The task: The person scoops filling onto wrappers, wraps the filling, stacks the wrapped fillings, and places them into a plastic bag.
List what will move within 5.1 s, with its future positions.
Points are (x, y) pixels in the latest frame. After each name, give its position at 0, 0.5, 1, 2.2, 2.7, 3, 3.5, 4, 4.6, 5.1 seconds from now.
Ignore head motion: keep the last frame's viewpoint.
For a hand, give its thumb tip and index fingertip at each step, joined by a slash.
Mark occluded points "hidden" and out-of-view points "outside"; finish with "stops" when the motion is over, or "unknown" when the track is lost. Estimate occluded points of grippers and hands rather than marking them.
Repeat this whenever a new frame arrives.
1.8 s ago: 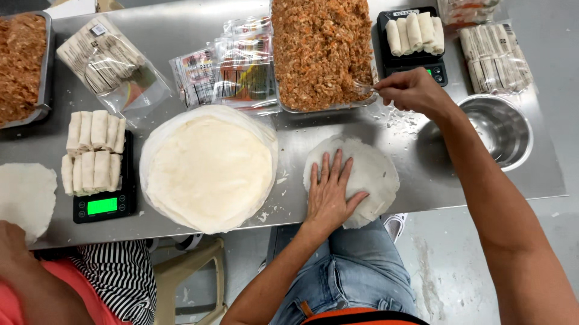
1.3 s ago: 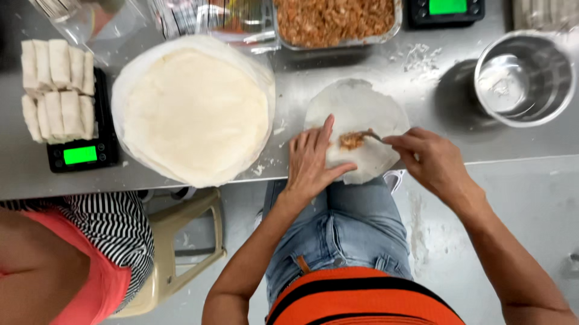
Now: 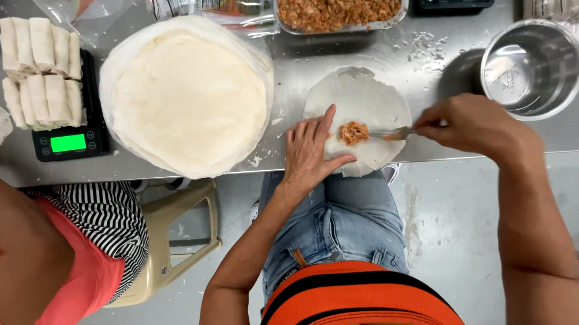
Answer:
metal fork: (398, 134) (396, 5) (408, 21) stops
spring roll wrapper: (358, 121) (357, 125) (351, 104) (353, 103) (356, 99) (358, 95) (353, 90) (350, 77) (372, 106) outside
left hand: (357, 160)/(333, 107) (337, 173)/(342, 166) (345, 126)/(346, 98) (343, 129)/(353, 122) (350, 110)/(353, 103) (349, 116)/(354, 103) (350, 97)/(348, 96) (343, 79)/(344, 77) (363, 117)/(368, 91) (352, 94)/(340, 63)
right hand: (421, 131)/(416, 132) (431, 21)/(408, 13) (355, 131)/(349, 129) (370, 141)/(353, 129) (369, 113)/(367, 103) (365, 117)/(363, 99) (361, 102)/(357, 94) (360, 85)/(354, 79) (365, 119)/(364, 94) (455, 7)/outside

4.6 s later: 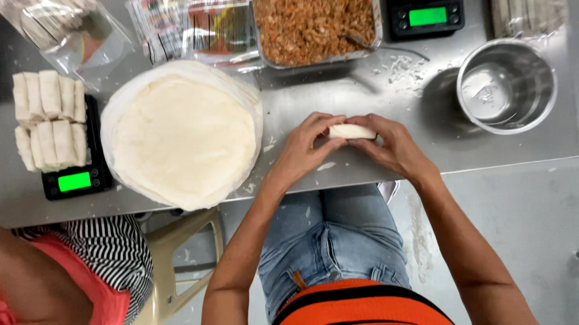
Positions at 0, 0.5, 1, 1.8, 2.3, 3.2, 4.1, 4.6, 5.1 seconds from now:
spring roll wrapper: (352, 132) (410, 19) outside hidden hidden hidden outside stops
thin bunch of round wrappers: hidden hidden (185, 140) (179, 143) (168, 180) outside (305, 139) (318, 136) (312, 147)
left hand: (345, 142)/(348, 117) (329, 124)/(314, 97) (242, 170)/(209, 142) (137, 202)/(116, 186) (175, 197)/(95, 208) (139, 172)/(96, 156) (279, 157)/(279, 140) (308, 160)/(304, 146) (269, 147)/(274, 150)
right hand: (348, 143)/(345, 120) (420, 38)/(428, 23) outside (199, 207)/(173, 185) (178, 158)/(173, 163) (340, 126)/(352, 90) (297, 186)/(298, 167) (319, 160)/(314, 154) (364, 133)/(356, 131)

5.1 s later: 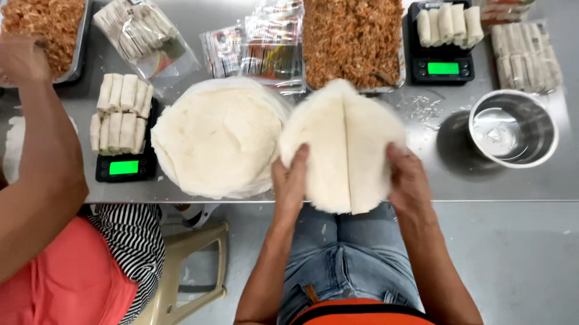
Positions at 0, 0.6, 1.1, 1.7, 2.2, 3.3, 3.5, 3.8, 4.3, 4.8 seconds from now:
thin bunch of round wrappers: (343, 149) (428, 153) (383, 165) (381, 160) (377, 162) (366, 178) (367, 185) (352, 179) (300, 162) (234, 135)
spring roll wrapper: hidden hidden hidden hidden hidden hidden hidden hidden (378, 158) (366, 154)
left hand: (307, 143)/(310, 149) (236, 129)/(180, 109) (348, 170)/(349, 158) (359, 181)/(349, 155) (347, 177)/(340, 159) (335, 172)/(338, 144) (350, 183)/(365, 157) (328, 157)/(338, 134) (264, 139)/(268, 130) (247, 129)/(229, 108)
right hand: (388, 143)/(381, 142) (440, 144)/(438, 136) (367, 206)/(375, 181) (361, 181)/(360, 183) (366, 175)/(361, 178) (361, 178)/(358, 161) (367, 173)/(369, 158) (362, 161)/(353, 149) (395, 127)/(405, 134) (439, 148)/(387, 149)

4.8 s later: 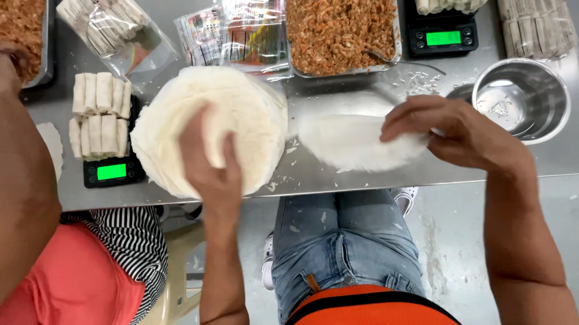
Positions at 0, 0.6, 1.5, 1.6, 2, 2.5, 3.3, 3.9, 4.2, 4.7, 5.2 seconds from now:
metal fork: (396, 61) (396, 61) (400, 50) (396, 56) (385, 66) (403, 131) (382, 52) (396, 70) stops
spring roll wrapper: (362, 142) (365, 145) (365, 145) (365, 145) (365, 145) (365, 145) (364, 142) (360, 139) (360, 139) (345, 142) (352, 145)
left hand: (227, 131)/(204, 110) (347, 149)/(339, 123) (384, 168)/(368, 136) (385, 167)/(368, 135) (381, 167)/(367, 136) (360, 173)/(330, 123) (346, 173)/(343, 174) (348, 153)/(348, 149) (365, 165)/(369, 153) (327, 160)/(335, 151) (346, 154)/(347, 154)
right hand: (439, 134)/(382, 140) (444, 108)/(435, 105) (420, 63)/(419, 59) (417, 68)/(414, 62) (399, 75)/(393, 67) (425, 147)/(414, 133) (387, 61)/(388, 49) (370, 160)/(377, 158) (402, 167)/(405, 161) (367, 166)/(355, 158) (363, 161)/(359, 153)

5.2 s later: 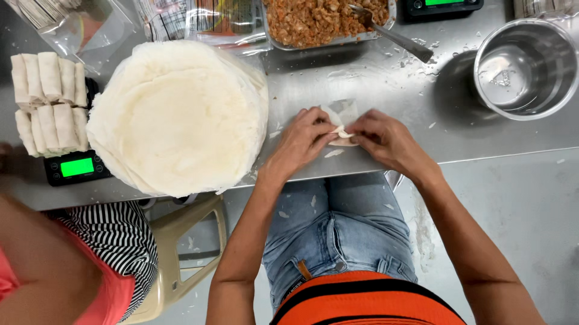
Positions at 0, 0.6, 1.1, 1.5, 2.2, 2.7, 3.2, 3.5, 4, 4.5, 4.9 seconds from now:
thin bunch of round wrappers: (179, 125) (179, 125) (179, 125) (179, 125) (179, 125) (179, 125) (179, 125) (187, 127) (349, 130) (366, 112) (363, 115)
spring roll wrapper: (341, 125) (342, 122) (344, 122) (333, 118) (335, 117) (347, 125) outside outside stops
left hand: (335, 135)/(335, 135) (337, 130)/(337, 124) (336, 123)/(334, 121) (331, 123)/(331, 111) (337, 129)/(333, 102) (348, 129)/(357, 112) (169, 110)/(121, 90) (142, 99)/(135, 102) (267, 121)/(291, 112) (333, 147)/(331, 129) (338, 147)/(332, 127)
right hand: (353, 142)/(349, 133) (349, 133)/(346, 123) (346, 118)/(342, 114) (343, 120)/(342, 113) (338, 114)/(330, 110) (352, 135)/(344, 111) outside outside (378, 111)/(374, 104) (340, 148)/(344, 134) (344, 148)/(347, 135)

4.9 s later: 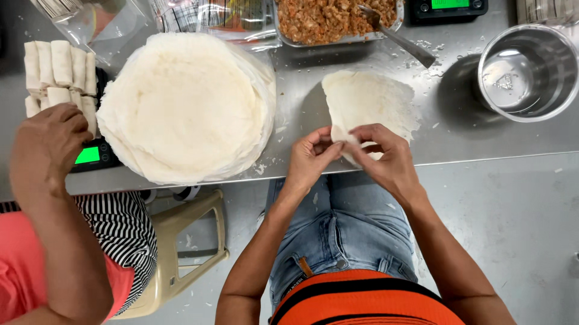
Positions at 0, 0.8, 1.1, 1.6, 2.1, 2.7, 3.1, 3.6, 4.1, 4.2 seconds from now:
metal fork: (396, 38) (396, 38) (396, 38) (396, 38) (396, 38) (396, 38) (396, 38) (386, 24) (397, 14) (384, 15)
thin bunch of round wrappers: (369, 114) (368, 143) (358, 142) (323, 140) (188, 116) stops
spring roll wrapper: hidden hidden hidden (365, 131) (369, 112) (350, 124) stops
left hand: (342, 145)/(337, 125) (335, 137)/(345, 113) (331, 144)/(330, 109) (279, 122)/(288, 101) (227, 119)/(133, 82) (381, 185)/(365, 137) (341, 135)/(328, 103) (375, 161)/(364, 125) (372, 161)/(370, 140) (371, 161)/(369, 136)
right hand: (349, 146)/(353, 133) (349, 137)/(345, 115) (362, 111)/(357, 102) (382, 101)/(383, 93) (376, 95)/(374, 97) (502, 72)/(504, 96) (327, 121)/(322, 96) (397, 40)/(394, 28) (408, 32)/(403, 12) (399, 35)/(396, 14)

